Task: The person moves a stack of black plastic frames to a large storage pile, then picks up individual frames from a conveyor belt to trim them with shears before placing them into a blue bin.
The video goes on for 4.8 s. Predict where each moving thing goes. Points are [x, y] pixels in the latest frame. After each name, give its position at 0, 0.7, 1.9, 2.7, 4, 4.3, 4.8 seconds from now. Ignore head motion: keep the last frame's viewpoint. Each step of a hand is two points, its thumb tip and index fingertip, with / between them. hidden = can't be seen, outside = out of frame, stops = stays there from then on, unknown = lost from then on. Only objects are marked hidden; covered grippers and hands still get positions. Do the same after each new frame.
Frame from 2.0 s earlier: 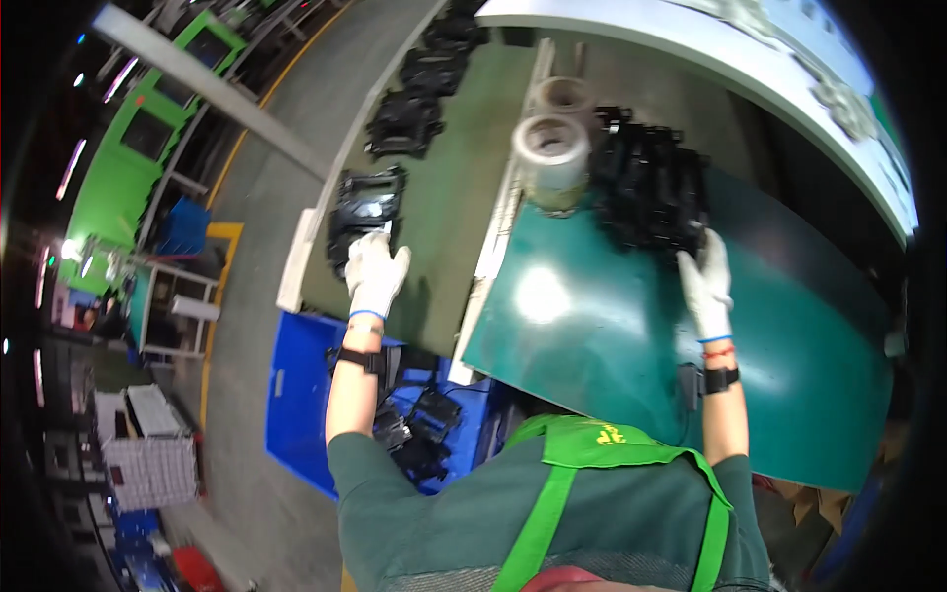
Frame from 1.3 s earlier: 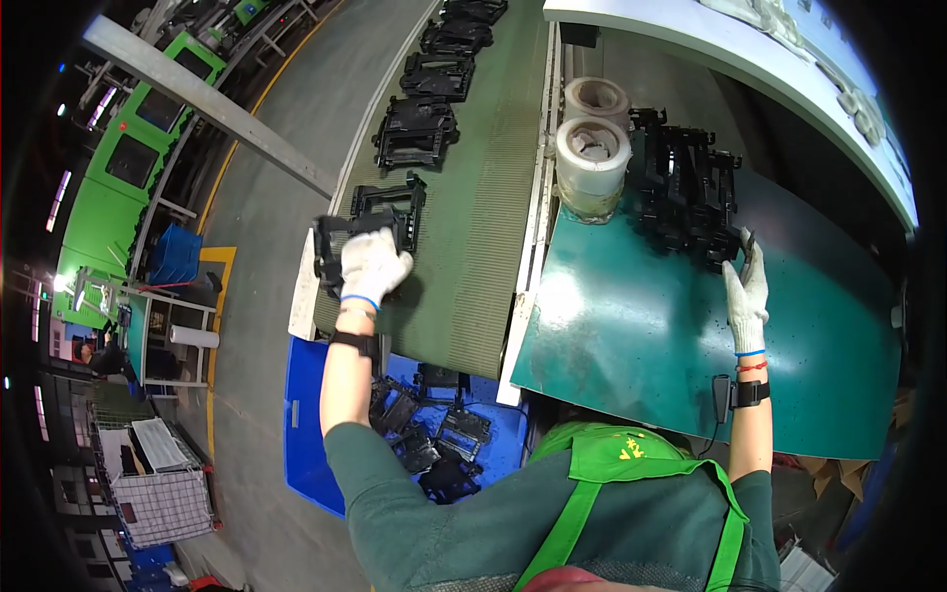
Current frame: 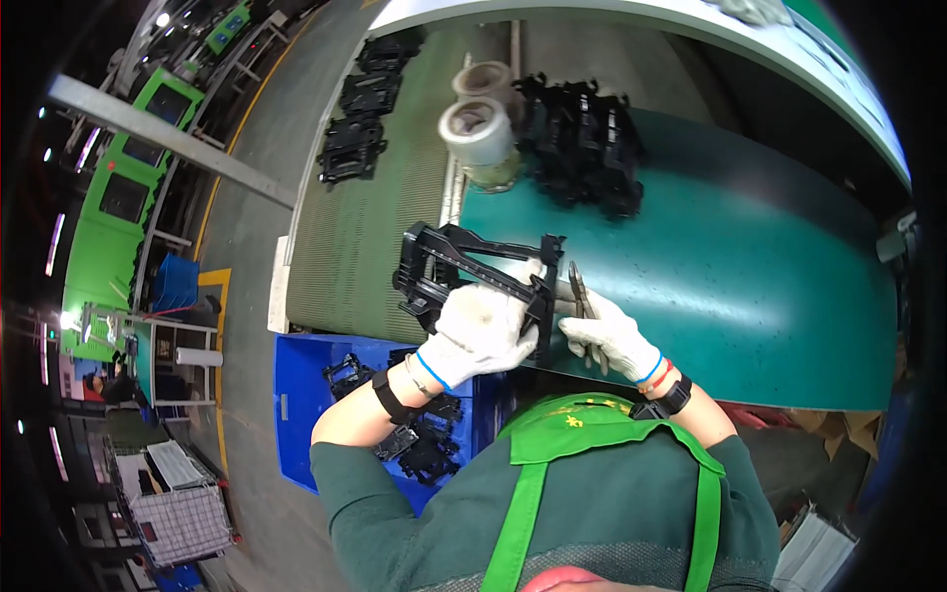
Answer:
metal shears: [582, 296] [742, 287] [685, 377] [676, 320] [771, 296] [757, 269] [779, 266]
black plastic frame: [485, 284] [682, 313] [711, 312] [724, 296] [717, 268] [720, 270] [728, 274]
black plastic frame: [432, 289] [580, 300] [557, 293] [542, 288] [546, 277] stops
left hand: [534, 327]/[530, 264] [596, 237]/[600, 252] [578, 271]/[570, 248] [503, 258]/[492, 236] [712, 294]/[707, 253] [719, 299]/[710, 258] [722, 310]/[709, 288]
right hand: [566, 323]/[554, 289] [731, 303]/[720, 290] [682, 383]/[668, 371] [686, 340]/[685, 308] [760, 316]/[775, 285] [758, 297]/[768, 274] [763, 292]/[770, 282]

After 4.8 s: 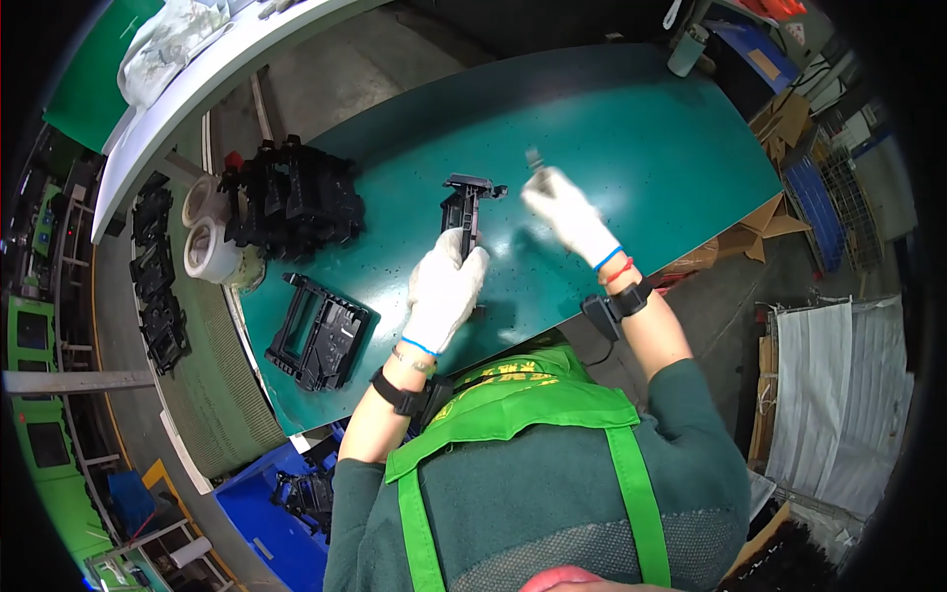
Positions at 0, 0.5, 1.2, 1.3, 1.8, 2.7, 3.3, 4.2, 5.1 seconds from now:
metal shears: [537, 166] [539, 234] [523, 242] [543, 224] [484, 291] [533, 214] [501, 192] [458, 166] [373, 279]
black plastic frame: [466, 219] [422, 217] [443, 224] [438, 232] [473, 244] [479, 192] [365, 177] stops
black plastic frame: [318, 333] [318, 333] [318, 333] [318, 333] [318, 333] [399, 247] [327, 192] stops
black plastic frame: [164, 334] [164, 334] [164, 334] [164, 334] [164, 334] [164, 334] [164, 334] [179, 351] [178, 382]
black plastic frame: [160, 315] [160, 315] [160, 315] [160, 315] [160, 315] [160, 315] [160, 315] [160, 315] [223, 348]
left hand: [483, 255]/[466, 241] [376, 239]/[397, 245] [388, 245]/[409, 250] [392, 251]/[413, 257] [456, 274]/[459, 266] [374, 255]/[367, 203] [301, 221]/[300, 208] [194, 347]/[195, 352] [217, 386]/[215, 373]
right hand: [533, 202]/[539, 186] [532, 255]/[548, 228] [518, 253]/[528, 235] [534, 238]/[539, 229] [503, 297]/[479, 279] [505, 247]/[504, 216] [412, 214]/[407, 177] [445, 203]/[450, 159] [365, 304]/[362, 264]

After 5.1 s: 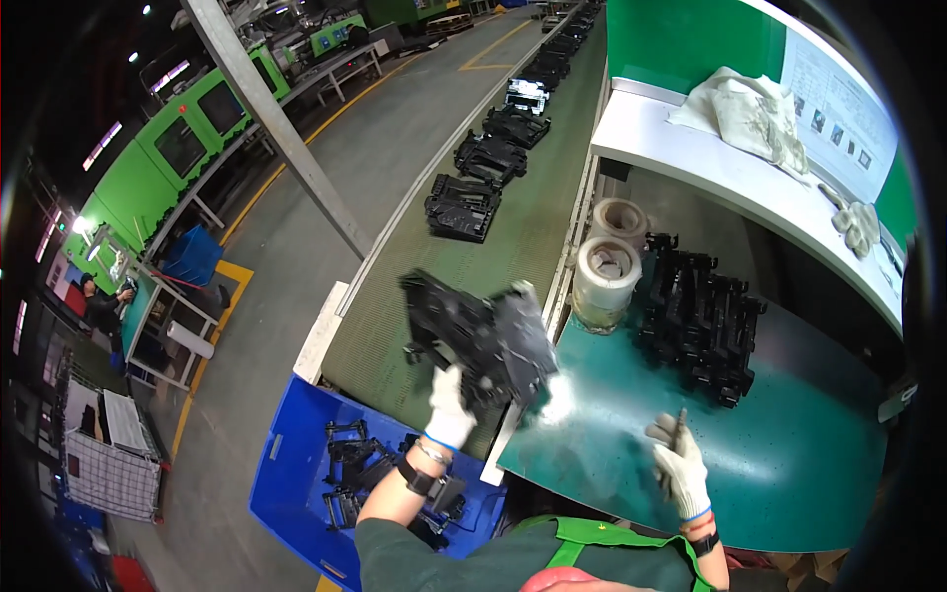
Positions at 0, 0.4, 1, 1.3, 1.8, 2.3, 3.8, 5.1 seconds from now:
metal shears: [679, 429] [684, 456] [808, 478] [697, 481] [677, 475] [721, 440] [696, 485] [808, 488]
black plastic frame: [448, 329] [603, 437] [650, 466] [652, 464] [654, 462] [653, 448] [659, 458] [794, 395]
black plastic frame: [513, 348] [647, 469] [772, 479] [780, 478] [780, 478] [780, 478] [780, 478] [818, 454]
left hand: [461, 362]/[466, 347] [576, 473]/[583, 445] [616, 467]/[611, 443] [621, 452]/[611, 435] [625, 448]/[613, 434] [647, 451]/[647, 434] [662, 488]/[678, 448] [771, 378]/[772, 366]
right hand: [662, 443]/[676, 409] [674, 470]/[669, 449] [797, 481]/[812, 463] [703, 496]/[713, 479] [694, 481]/[700, 467] [715, 460]/[725, 444] [694, 477]/[684, 478] [795, 481]/[805, 469]

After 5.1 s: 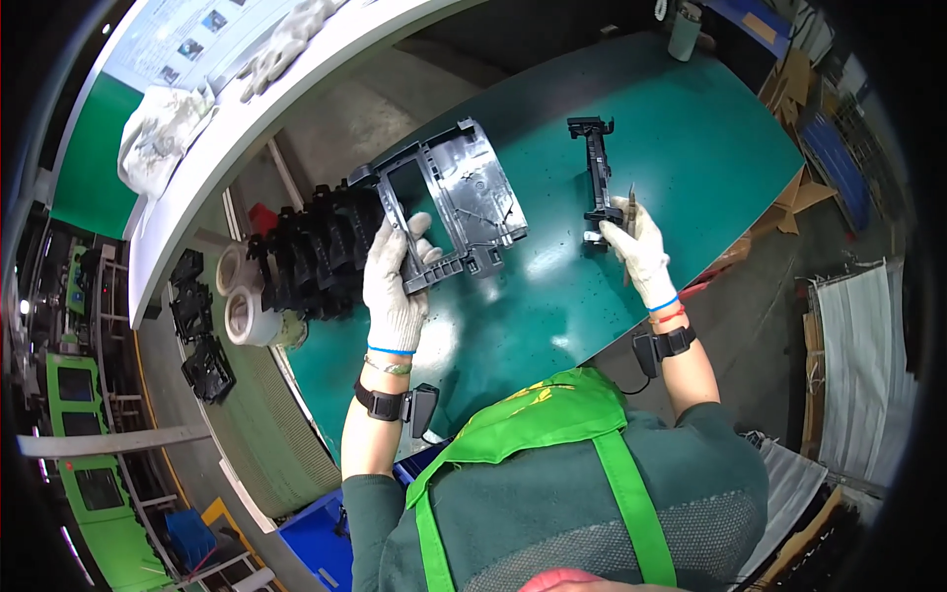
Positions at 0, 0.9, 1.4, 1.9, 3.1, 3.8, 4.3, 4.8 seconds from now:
metal shears: [632, 210] [609, 201] [544, 203] [456, 230] [393, 375] [405, 357] [403, 361] [380, 385]
black plastic frame: [444, 204] [452, 195] [408, 220] [388, 232] stops
black plastic frame: [596, 178] [549, 194] [490, 196] [417, 208] [423, 219] stops
black plastic frame: hidden hidden hidden hidden [434, 499] [451, 508] [414, 481] [362, 526]
black plastic frame: hidden hidden hidden hidden [384, 487] [384, 487] [392, 476] [360, 518]
left hand: [395, 231]/[402, 210] [442, 187]/[420, 166] [390, 193]/[386, 188] [386, 289]/[366, 261] [442, 506]/[448, 510] [458, 520]/[454, 522] [423, 481]/[424, 476] [391, 535]/[393, 532]
right hand: [602, 224]/[609, 198] [573, 225]/[578, 200] [509, 233]/[512, 205] [454, 249]/[444, 213] [399, 377]/[377, 372] [410, 356]/[389, 350] [412, 363]/[390, 356] [385, 385]/[363, 377]

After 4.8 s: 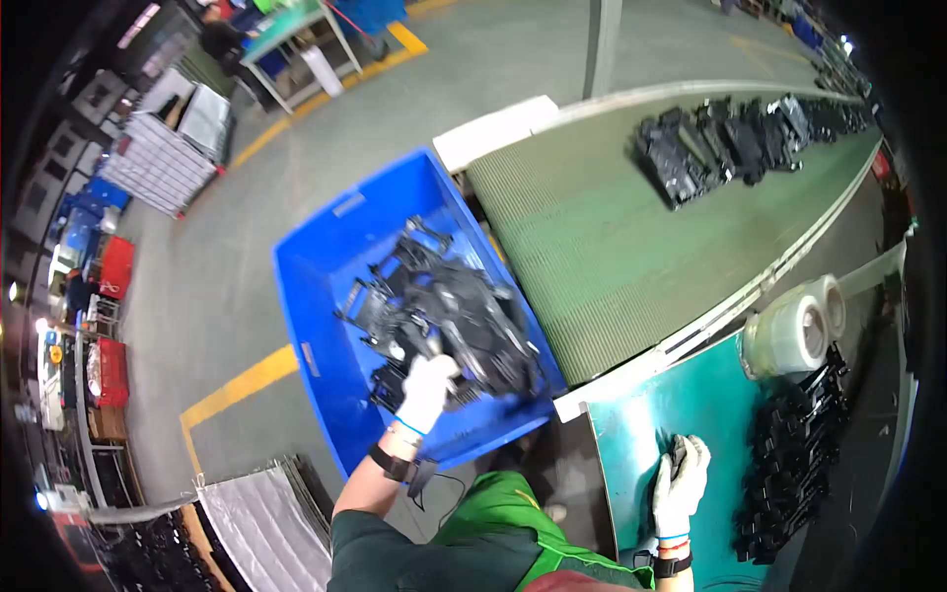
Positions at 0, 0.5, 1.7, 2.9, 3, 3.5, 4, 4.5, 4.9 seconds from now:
metal shears: [678, 454] [714, 550] outside outside outside outside outside [685, 575] [691, 562]
black plastic frame: [462, 318] [669, 474] [672, 498] [660, 414] [661, 414] [655, 414] [683, 461] [676, 452] [675, 447]
black plastic frame: [496, 352] [679, 532] outside [691, 575] [691, 575] [691, 575] [697, 587] [699, 583] [701, 581]
left hand: [448, 363]/[450, 364] [639, 505]/[649, 485] [681, 488]/[702, 496] [665, 421]/[667, 408] [665, 421]/[668, 407] [662, 421]/[668, 396] [687, 453]/[692, 438] [681, 446]/[686, 426] [679, 447]/[687, 422]
right hand: [676, 461]/[692, 437] [681, 567]/[720, 518] outside outside outside outside outside [669, 588]/[699, 577] [671, 582]/[700, 569]

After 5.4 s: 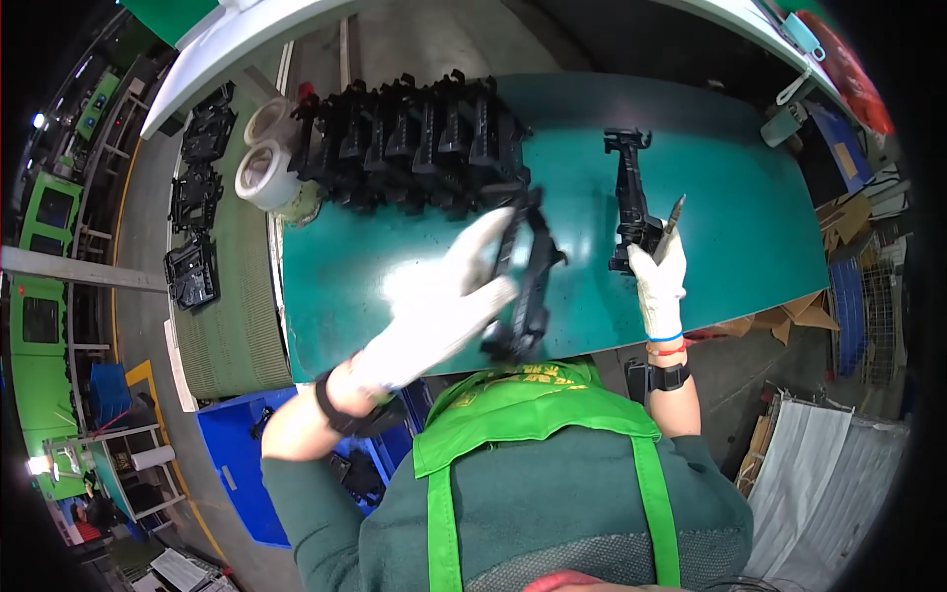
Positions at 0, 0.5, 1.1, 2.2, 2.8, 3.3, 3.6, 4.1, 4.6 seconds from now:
metal shears: [670, 226] [604, 175] [590, 165] hidden hidden [347, 333] [306, 368] [478, 296] [616, 253]
black plastic frame: [521, 274] [515, 155] [496, 144] stops
black plastic frame: [632, 200] [567, 154] [541, 153] stops
black plastic frame: hidden hidden hidden [370, 467] [374, 475] [343, 477] [272, 428] [375, 324] [546, 295]
black plastic frame: hidden hidden hidden [310, 483] [310, 483] [326, 490] [286, 500] [380, 477] [400, 322]
left hand: [503, 289]/[495, 226] [527, 116]/[526, 108] [451, 291]/[438, 271] [326, 455]/[321, 455] [374, 477]/[367, 465] [334, 494]/[327, 488] [288, 476]/[281, 462] [347, 428]/[356, 412] [365, 309]/[358, 289]
right hand: [629, 248]/[640, 219] [576, 201]/[586, 172] [571, 192]/[576, 155] [367, 302]/[346, 289] [369, 301]/[348, 287] [349, 327]/[328, 324] [311, 391]/[303, 374] [452, 314]/[444, 290] [601, 269]/[594, 253]

